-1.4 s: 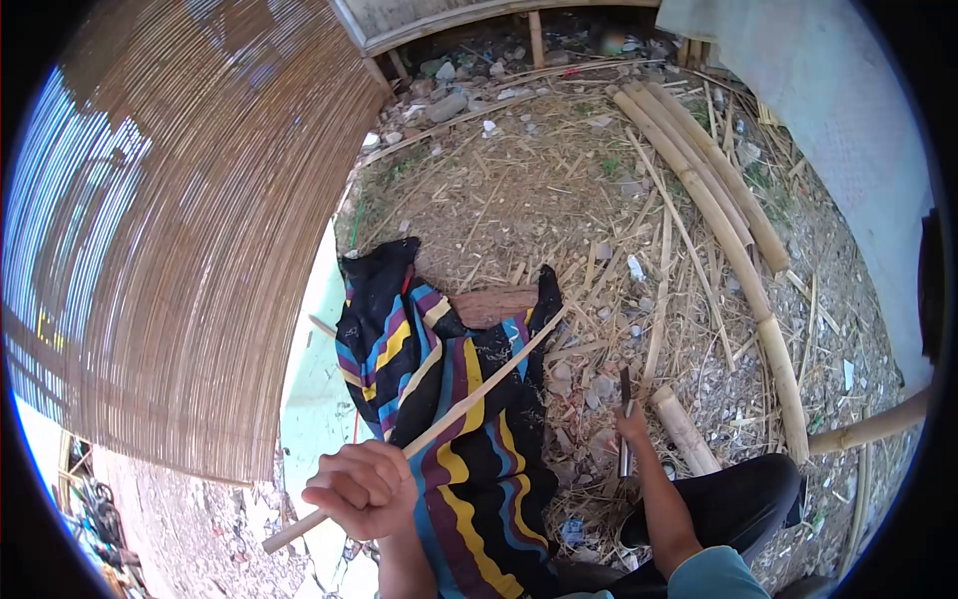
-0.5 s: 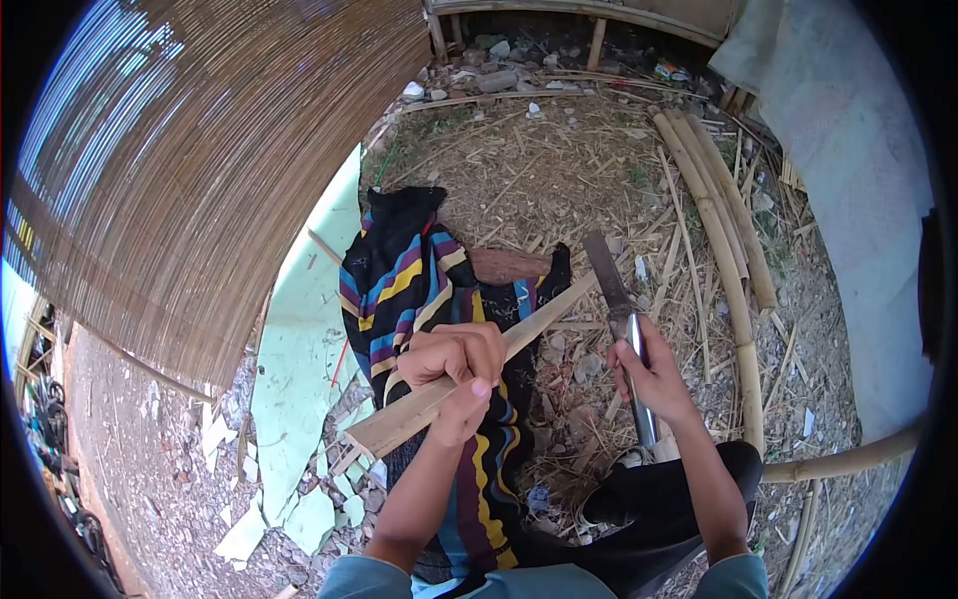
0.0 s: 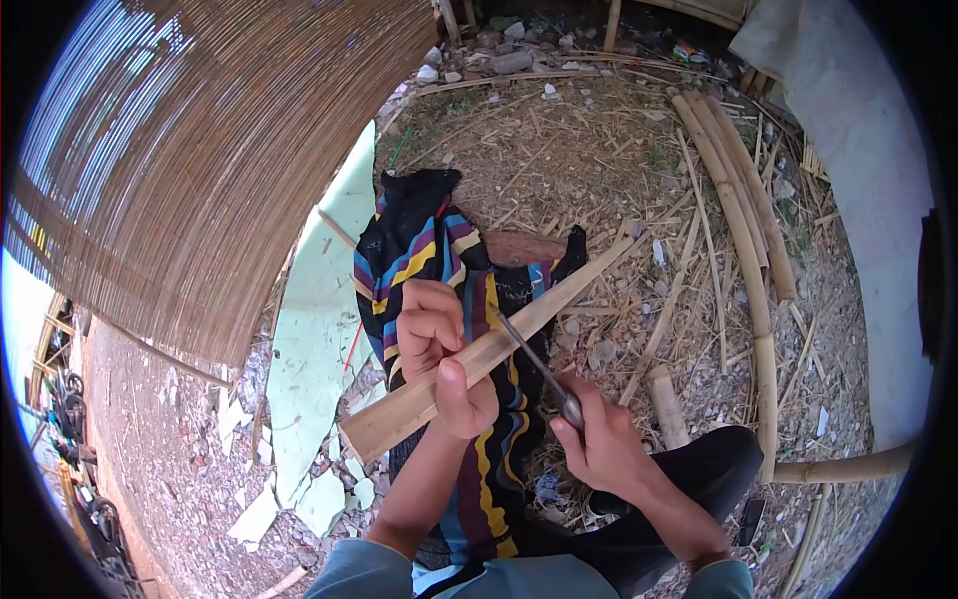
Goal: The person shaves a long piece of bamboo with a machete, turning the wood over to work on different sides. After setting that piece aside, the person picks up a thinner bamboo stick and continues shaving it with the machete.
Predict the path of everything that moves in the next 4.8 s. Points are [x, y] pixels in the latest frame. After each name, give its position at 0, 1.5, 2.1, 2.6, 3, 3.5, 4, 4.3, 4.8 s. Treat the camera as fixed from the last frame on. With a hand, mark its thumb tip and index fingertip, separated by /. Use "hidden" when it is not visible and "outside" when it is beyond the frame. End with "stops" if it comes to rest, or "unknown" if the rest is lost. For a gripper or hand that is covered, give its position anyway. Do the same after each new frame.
flat bamboo strip: [501, 343] [570, 335] [562, 347] [575, 343] [565, 343] [563, 331] [579, 327] [559, 298] [537, 293]
machete with steel handle: [546, 374] [572, 341] [544, 360] [538, 365] [544, 350] [583, 318] [587, 320] [615, 345] [628, 380]
left hand: [459, 353]/[453, 336] [487, 383]/[461, 371] [483, 400]/[471, 391] [491, 405]/[477, 400] [469, 390]/[459, 389] [448, 380]/[445, 377] [481, 392]/[469, 388] [431, 341]/[432, 345] [410, 295]/[451, 291]
right hand: [554, 418]/[564, 374] [579, 371]/[593, 359] [561, 390]/[576, 375] [553, 398]/[567, 378] [556, 377]/[571, 363] [583, 342]/[597, 337] [587, 332]/[597, 322] [612, 359]/[625, 357] [617, 379]/[628, 382]

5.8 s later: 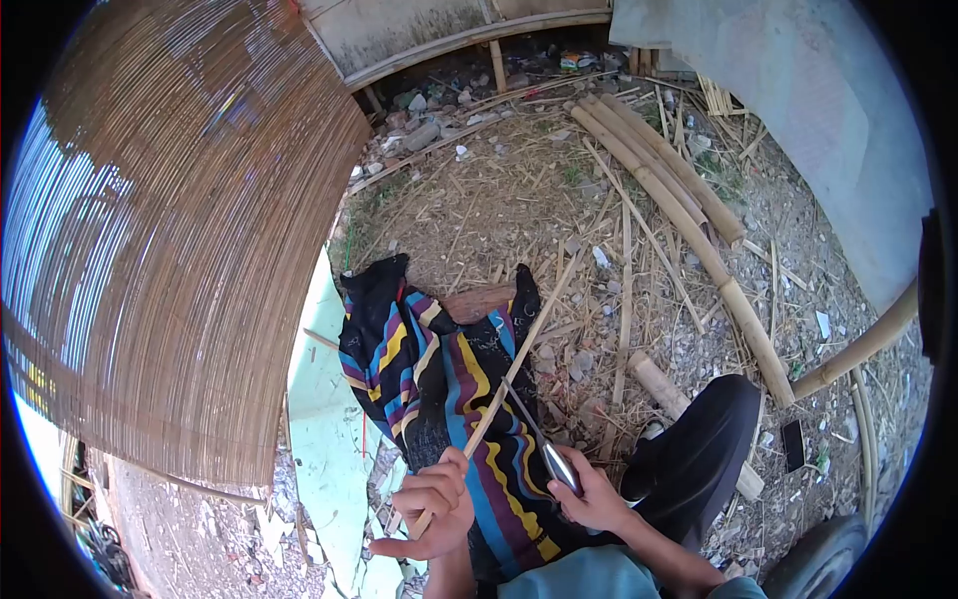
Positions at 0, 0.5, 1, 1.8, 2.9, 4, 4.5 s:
flat bamboo strip: [493, 407] [494, 421] [483, 429] [480, 415] [478, 401] [486, 390] [483, 405]
machete with steel handle: [542, 440] [536, 435] [515, 444] [519, 409] [463, 441] [487, 423] [494, 413]
left hand: [368, 542]/[444, 518] [382, 540]/[426, 549] [394, 545]/[426, 552] [376, 539]/[403, 549] [362, 524]/[393, 536] [364, 542]/[397, 536] [376, 533]/[401, 540]
right hand: [549, 483]/[553, 449] [551, 474]/[556, 437] [535, 472]/[540, 449] [539, 432]/[553, 426] [496, 467]/[511, 445] [515, 444]/[528, 428] [517, 436]/[531, 418]

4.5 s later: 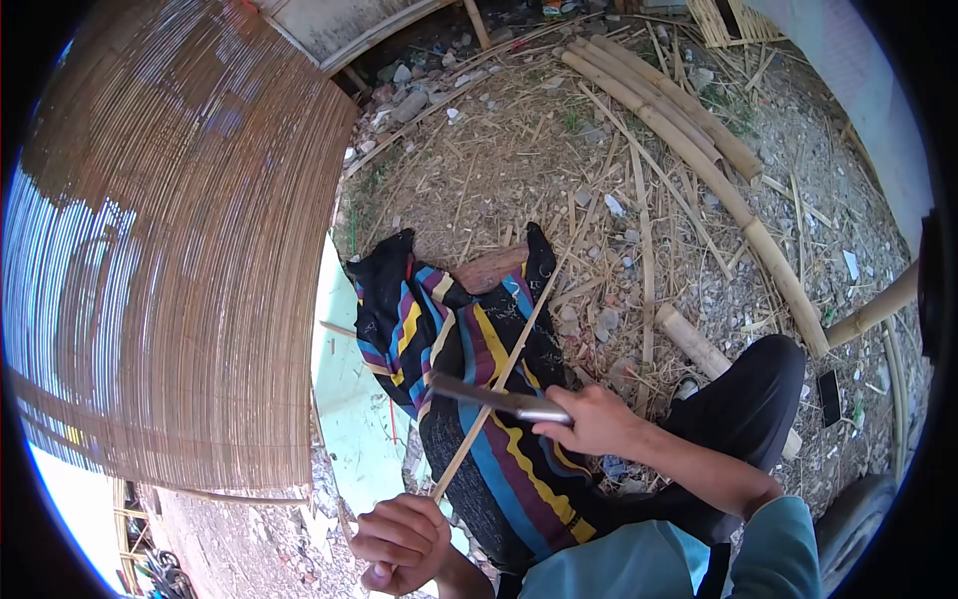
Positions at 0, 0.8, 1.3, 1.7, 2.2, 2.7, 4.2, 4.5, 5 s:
flat bamboo strip: [488, 406] [485, 400] [482, 406] [466, 405] [443, 394] [448, 360] [488, 179] [516, 232] [497, 241]
machete with steel handle: [509, 401] [519, 380] [540, 377] [559, 343] [563, 339] [580, 310] [700, 184] [707, 203] [705, 200]
left hand: [379, 560]/[411, 560] [368, 552]/[410, 553] [387, 564]/[427, 564] [393, 583]/[422, 567] [371, 574]/[403, 559] [341, 551]/[373, 543] [246, 373]/[297, 384] [338, 313]/[380, 332] [334, 310]/[371, 333]
right hand: [536, 426]/[552, 402] [545, 399]/[565, 384] [562, 398]/[575, 375] [577, 355]/[591, 351] [574, 342]/[580, 331] [591, 323]/[600, 316] [695, 186]/[682, 186] [719, 168]/[686, 162] [772, 164]/[726, 190]

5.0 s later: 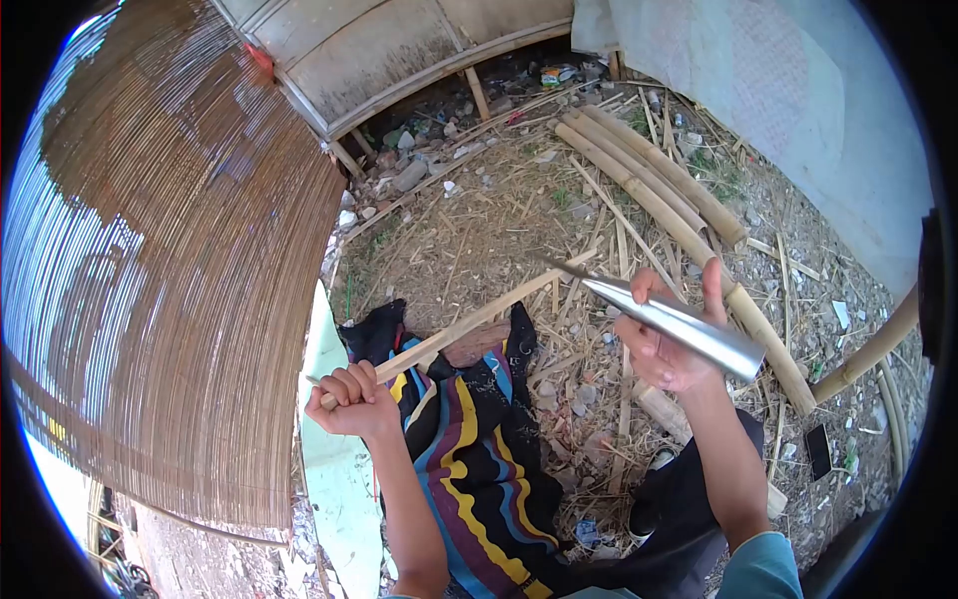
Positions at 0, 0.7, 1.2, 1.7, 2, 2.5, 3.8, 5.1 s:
flat bamboo strip: [454, 332] [453, 335] [456, 333] [458, 331] [457, 334] [440, 341] [435, 343] [477, 322]
machete with steel handle: [636, 301] [647, 265] [656, 290] [637, 275] [651, 228] [659, 246] [610, 254] [609, 291]
right hand: [716, 253]/[653, 293] [730, 261]/[623, 246] [754, 261]/[650, 257] [704, 257]/[619, 278] [728, 247]/[649, 231] [756, 256]/[653, 216] [661, 284]/[592, 273] [704, 282]/[593, 285]

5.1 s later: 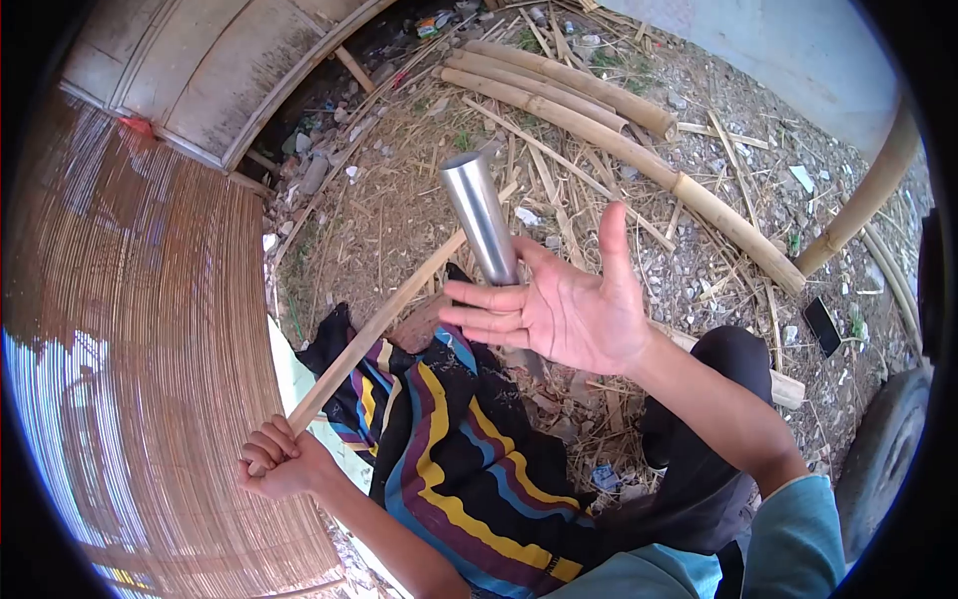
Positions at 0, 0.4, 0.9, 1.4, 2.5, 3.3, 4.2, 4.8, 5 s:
flat bamboo strip: [380, 322] [365, 338] [350, 355] [332, 370] [329, 453] [299, 468] [336, 440] [346, 461] [356, 463]
machete with steel handle: [493, 247] [460, 282] [473, 344] [501, 342] [444, 397] [429, 392] [441, 379] [449, 365] [452, 410]
left hand: [235, 456]/[270, 468] [237, 456]/[275, 467] [242, 457]/[278, 466] [241, 456]/[278, 467] [321, 554]/[352, 546] [278, 539]/[330, 533] [306, 554]/[349, 541] [340, 560]/[365, 546] [362, 567]/[381, 552]
right hand: [623, 193]/[475, 243] [556, 204]/[461, 285] [475, 367]/[492, 363] [472, 363]/[495, 363] [434, 390]/[454, 413] [440, 411]/[421, 385] [461, 394]/[441, 371] [469, 387]/[451, 364] [469, 426]/[447, 403]

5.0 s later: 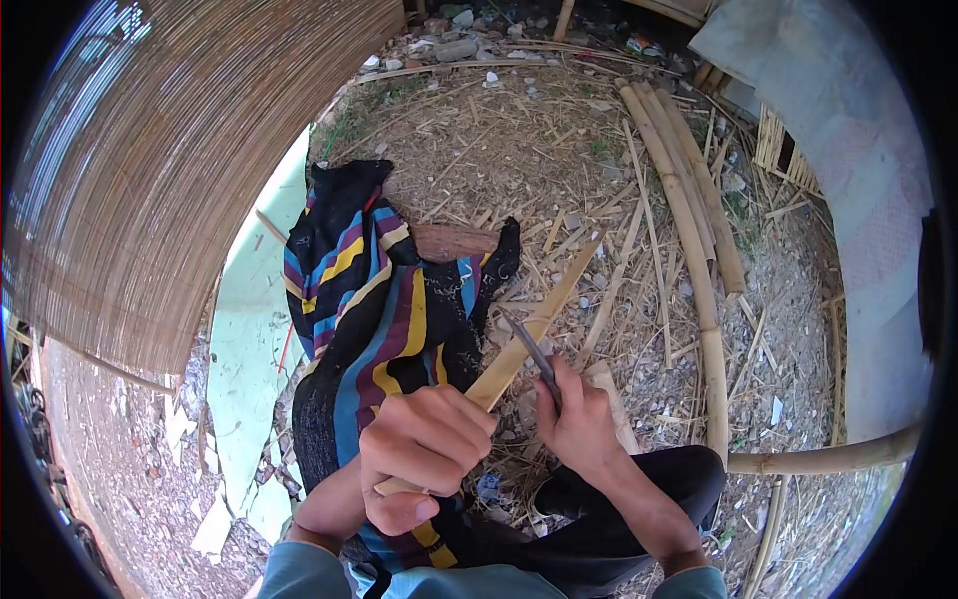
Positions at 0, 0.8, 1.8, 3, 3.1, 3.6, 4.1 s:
flat bamboo strip: [506, 364] [516, 370] [539, 357] [543, 317] [540, 320] [545, 334] [564, 347]
machete with steel handle: [539, 359] [558, 348] [563, 327] [532, 319] [554, 292] [552, 305] [544, 327]
left hand: [431, 500]/[431, 479] [457, 515]/[451, 490] [453, 514]/[450, 496] [379, 451]/[393, 457] [374, 449]/[388, 455] [385, 463]/[397, 462] [431, 496]/[423, 481]
right hand: [536, 384]/[547, 351] [552, 363]/[561, 341] [561, 344]/[572, 324] [541, 353]/[549, 328] [557, 322]/[566, 303] [563, 338]/[570, 327] [553, 349]/[564, 344]

